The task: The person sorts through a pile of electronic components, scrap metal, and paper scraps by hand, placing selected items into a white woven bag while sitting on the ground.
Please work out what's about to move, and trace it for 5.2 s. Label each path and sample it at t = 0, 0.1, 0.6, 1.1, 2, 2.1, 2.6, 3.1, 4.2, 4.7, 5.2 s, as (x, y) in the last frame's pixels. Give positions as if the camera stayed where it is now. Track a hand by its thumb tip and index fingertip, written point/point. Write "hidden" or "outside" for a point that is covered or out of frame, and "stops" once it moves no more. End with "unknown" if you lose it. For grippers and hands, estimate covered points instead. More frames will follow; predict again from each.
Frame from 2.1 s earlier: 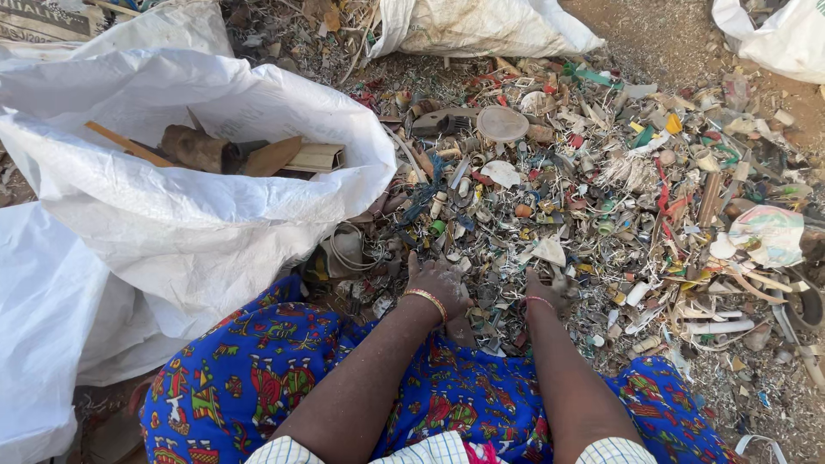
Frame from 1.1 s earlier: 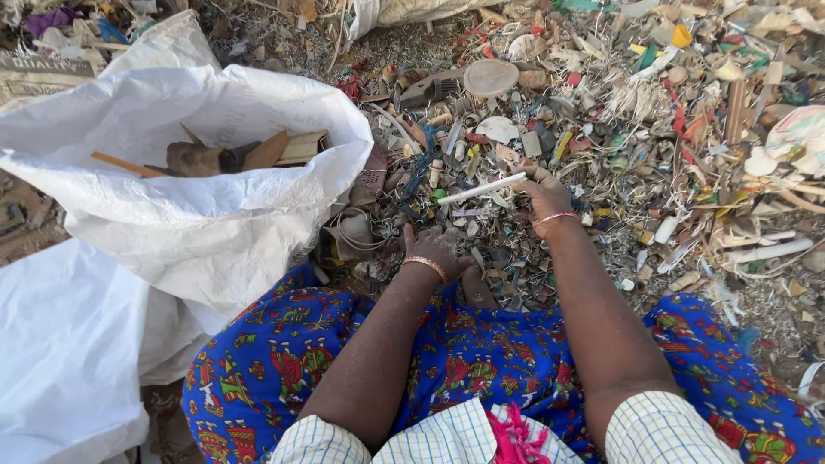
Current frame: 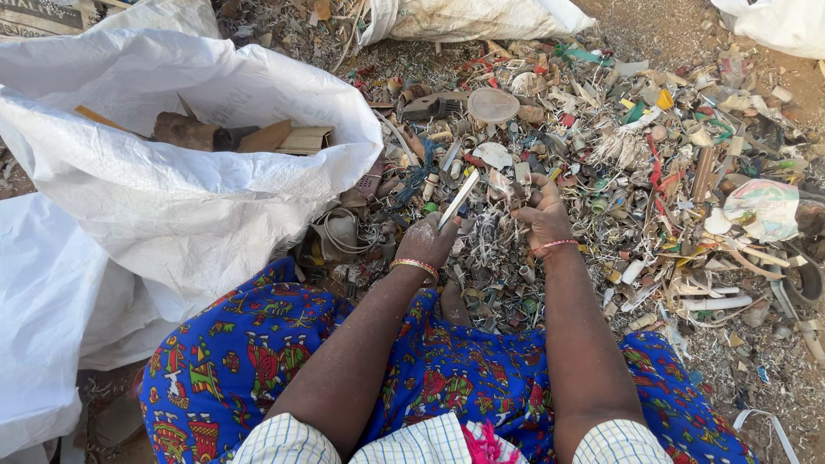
white plastic strip: (458, 200) (456, 200) (436, 193) (445, 189) (406, 177) (409, 176) (427, 184) (419, 182) (429, 190) (437, 194) (440, 189)
left hand: (456, 221)/(442, 231) (454, 219)/(442, 224) (438, 226)/(453, 211) (470, 226)/(459, 213) (435, 202)/(427, 201) (437, 203)/(430, 202) (447, 215)/(443, 213) (450, 219)/(445, 207) (445, 219)/(449, 213) (446, 230)/(450, 223) (462, 225)/(456, 211)
right hand: (513, 212)/(526, 175) (513, 213)/(526, 177) (520, 212)/(515, 196) (502, 222)/(506, 210) (488, 218)/(480, 217) (503, 219)/(496, 215) (524, 200)/(513, 194) (489, 204)/(482, 193) (738, 311)/(752, 288) (502, 250)/(483, 217) (494, 229)/(492, 206)

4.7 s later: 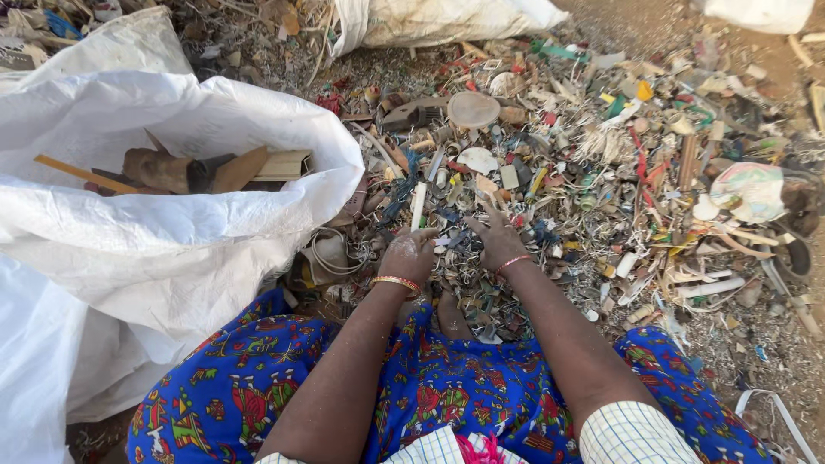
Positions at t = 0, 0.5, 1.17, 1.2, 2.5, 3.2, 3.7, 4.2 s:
white plastic strip: (418, 208) (420, 202) (415, 200) (415, 200) (430, 202) (415, 196) (421, 196) (416, 188)
small grey-blue plastic scrap: hidden (462, 231) (442, 221) (441, 221) (446, 224) hidden hidden hidden
left hand: (431, 243)/(434, 234) (445, 237)/(439, 222) (454, 235)/(431, 210) (453, 236)/(431, 211) (455, 232)/(437, 244) (429, 212)/(428, 227) (446, 234)/(432, 229) (456, 231)/(426, 210)
right hand: (490, 254)/(468, 224) (479, 236)/(474, 213) (455, 226)/(450, 221) (455, 227)/(449, 222) (472, 224)/(464, 215) (502, 221)/(501, 216) (472, 195)/(461, 208) (463, 214)/(464, 207)

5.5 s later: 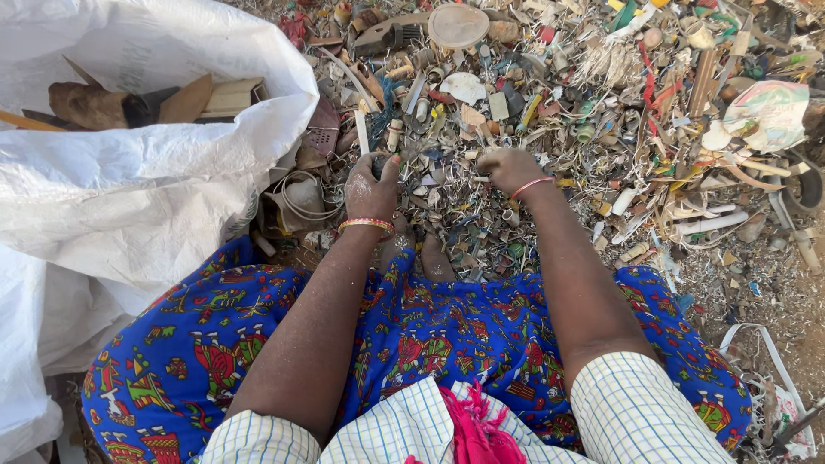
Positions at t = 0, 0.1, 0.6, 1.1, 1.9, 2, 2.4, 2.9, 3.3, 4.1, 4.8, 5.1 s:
white plastic strip: (362, 134) (362, 131) (363, 137) (365, 128) (341, 133) (344, 131) (344, 129) (344, 129) (344, 131) (345, 129) (366, 141) (363, 134)
dark round plastic piece: (379, 165) (379, 162) (380, 167) (386, 159) (362, 157) (366, 156) (366, 154) (365, 155) (365, 153) (363, 153) (380, 170) (378, 167)
tangled wire bundle with yellow and blue scraps: hidden hidden hidden hidden hidden hidden (458, 158) (589, 130) (480, 125) (507, 120) (595, 136) (532, 153)
left hand: (396, 155)/(385, 159) (395, 157)/(385, 161) (396, 161)/(387, 163) (401, 155)/(389, 154) (374, 143)/(369, 145) (377, 144)/(373, 146) (380, 142)/(377, 147) (380, 143)/(376, 144) (380, 142)/(375, 145) (378, 144)/(374, 147) (398, 162)/(395, 163) (396, 159)/(393, 163)
right hand: (488, 168)/(478, 164) (471, 193)/(463, 183) (470, 221)/(467, 210) (448, 220)/(448, 210) (413, 186)/(406, 170) (400, 195)/(398, 182) (485, 171)/(480, 157) (603, 136)/(610, 113) (495, 138)/(495, 118) (516, 137)/(513, 109) (597, 158)/(599, 125) (537, 163)/(550, 150)

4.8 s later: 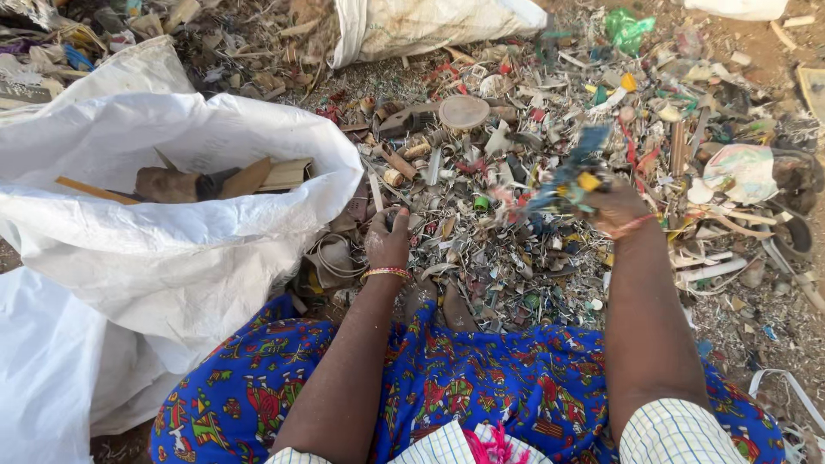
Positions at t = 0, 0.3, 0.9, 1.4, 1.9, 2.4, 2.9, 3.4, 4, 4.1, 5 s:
tangled wire bundle with yellow and blue scraps: (575, 178) (523, 197) (505, 202) (407, 317) (469, 257) (507, 229) (474, 229) (486, 225) (472, 244) (469, 225) (460, 247)
right hand: (579, 196)/(578, 169) (529, 205)/(539, 194) (492, 223)/(502, 213) (426, 331)/(414, 310) (474, 258)/(471, 238) (505, 234)/(514, 219) (482, 244)/(481, 226) (486, 245)/(489, 216) (476, 259)/(473, 237) (475, 259)/(470, 229) (459, 292)/(456, 246)

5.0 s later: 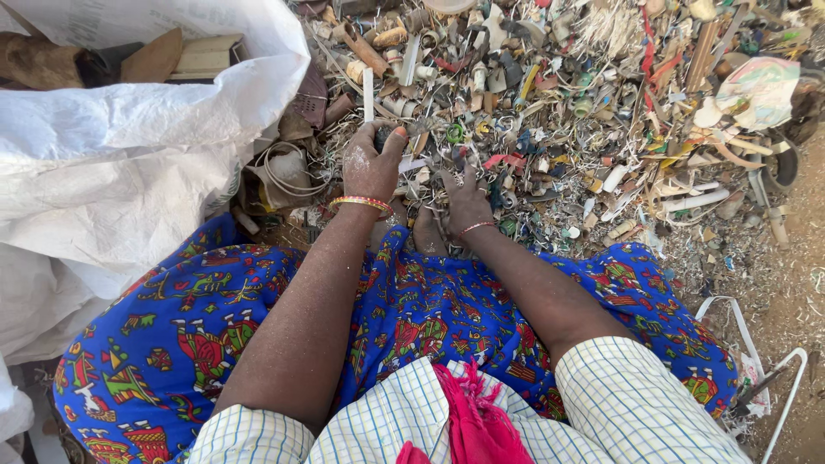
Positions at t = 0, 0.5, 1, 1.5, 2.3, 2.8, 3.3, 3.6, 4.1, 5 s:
white plastic strip: (369, 97) (369, 105) (362, 110) (364, 124) (329, 146) (334, 147) (364, 116) (410, 87) (421, 102) (391, 100)
dark round plastic piece: (383, 137) (382, 140) hidden hidden hidden hidden hidden hidden hidden (406, 126)
tangled wire bundle with yellow and blue scraps: (450, 174) (502, 164) outside outside (686, 406) (726, 400) (736, 397) (736, 397) (736, 397) hidden
left hand: (402, 131)/(394, 132) (399, 137)/(393, 135) (386, 139)/(378, 138) (373, 155)/(362, 153) (339, 170)/(334, 173) (341, 171)/(336, 174) (372, 153)/(359, 142) (418, 117)/(416, 121) (434, 127)/(434, 129) (424, 121)/(417, 125)
right hand: (446, 224)/(445, 172) (503, 177)/(503, 141) outside outside (589, 300)/(590, 284) (649, 362)/(649, 349) (619, 365)/(618, 352) (690, 279)/(701, 275) (519, 171)/(521, 165) (487, 149)/(489, 147)

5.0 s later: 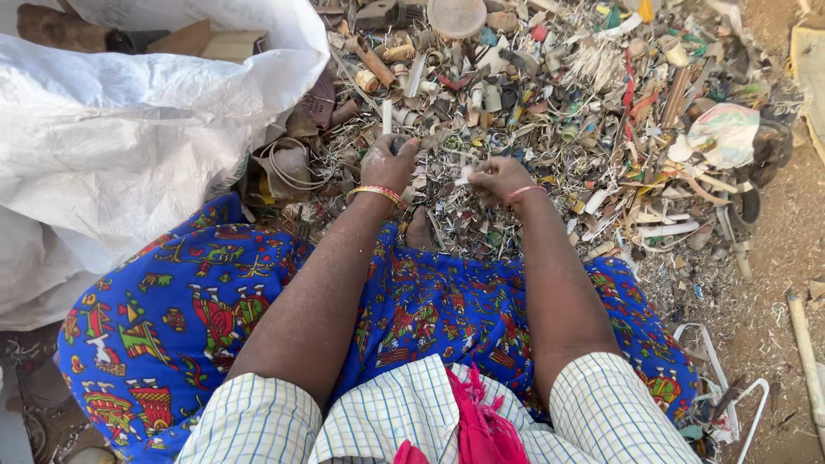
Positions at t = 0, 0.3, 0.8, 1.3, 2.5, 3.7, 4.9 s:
white plastic strip: (387, 119) (395, 125) (409, 111) (368, 100) (396, 123) (421, 119) (382, 108)
dark round plastic piece: (398, 144) (407, 148) (414, 139) (388, 129) hidden hidden hidden
white pipe elbow: (469, 175) (478, 186) (431, 133) (406, 120) (424, 153) (424, 168) (408, 164)
left hand: (417, 141)/(409, 145) (426, 146)/(412, 152) (443, 139)/(427, 142) (417, 116)/(400, 118) (427, 143)/(418, 152) (428, 139)/(431, 145) (405, 136)/(400, 130)
right hand: (472, 172)/(473, 171) (473, 153)/(485, 182) (449, 130)/(444, 133) (420, 207)/(419, 196) (461, 188)/(473, 185) (456, 153)/(441, 130) (489, 184)/(500, 158)

